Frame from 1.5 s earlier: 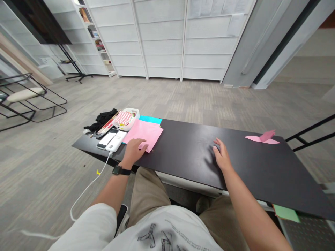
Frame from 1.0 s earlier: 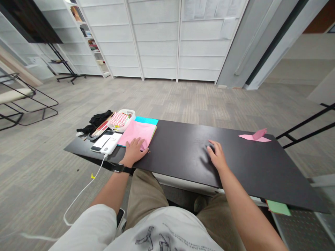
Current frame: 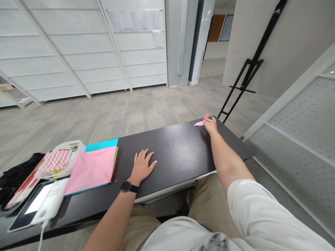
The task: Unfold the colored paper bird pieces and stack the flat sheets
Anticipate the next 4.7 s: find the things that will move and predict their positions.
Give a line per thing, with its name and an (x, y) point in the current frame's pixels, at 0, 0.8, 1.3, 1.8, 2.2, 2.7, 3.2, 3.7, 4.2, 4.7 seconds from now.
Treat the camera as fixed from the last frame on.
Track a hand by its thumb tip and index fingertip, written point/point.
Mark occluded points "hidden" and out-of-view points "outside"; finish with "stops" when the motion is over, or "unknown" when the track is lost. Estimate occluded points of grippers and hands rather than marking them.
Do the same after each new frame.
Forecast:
pink origami bird: (205, 121) (149, 156) (152, 160) (147, 159) (150, 157) (151, 153) (151, 148) (151, 153) (151, 154) (149, 158)
left hand: (155, 161)/(154, 153) (149, 155)/(147, 154) (152, 158)/(151, 158) (148, 156)/(147, 155) (150, 155)/(148, 155) (153, 157)/(150, 152) (155, 158)/(152, 154) (149, 154)/(147, 153) (149, 155)/(149, 154) (144, 157)/(148, 156)
right hand: (204, 121)/(205, 119) (153, 153)/(150, 150) (159, 147)/(159, 145) (158, 148)/(154, 149) (151, 156)/(152, 154) (152, 153)/(154, 152) (151, 154)/(155, 153) (152, 154)/(153, 151) (153, 157)/(155, 156) (152, 158)/(154, 157)

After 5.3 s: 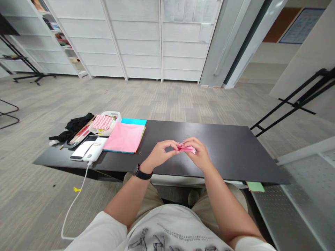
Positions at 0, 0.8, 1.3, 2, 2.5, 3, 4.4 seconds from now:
pink origami bird: (185, 148) (186, 154) (181, 152) (179, 153) (172, 141) (168, 141) (178, 145)
left hand: (180, 152)/(178, 152) (179, 155)/(180, 151) (177, 150)/(176, 152) (181, 156)/(180, 153) (173, 141)/(172, 139) (169, 141)/(168, 140) (178, 149)/(179, 150)
right hand: (182, 148)/(181, 148) (185, 154)/(182, 154) (183, 159)/(181, 153) (183, 151)/(187, 153) (177, 156)/(179, 153) (183, 152)/(181, 151) (183, 145)/(181, 146)

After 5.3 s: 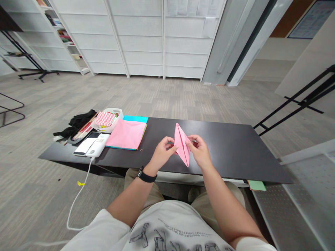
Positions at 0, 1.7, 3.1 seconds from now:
pink origami bird: (182, 144) (176, 155) (180, 143)
left hand: (179, 146)/(174, 143) (178, 153)/(179, 150) (163, 146)/(162, 139)
right hand: (186, 141)/(187, 139) (184, 150)/(180, 148) (194, 148)/(192, 140)

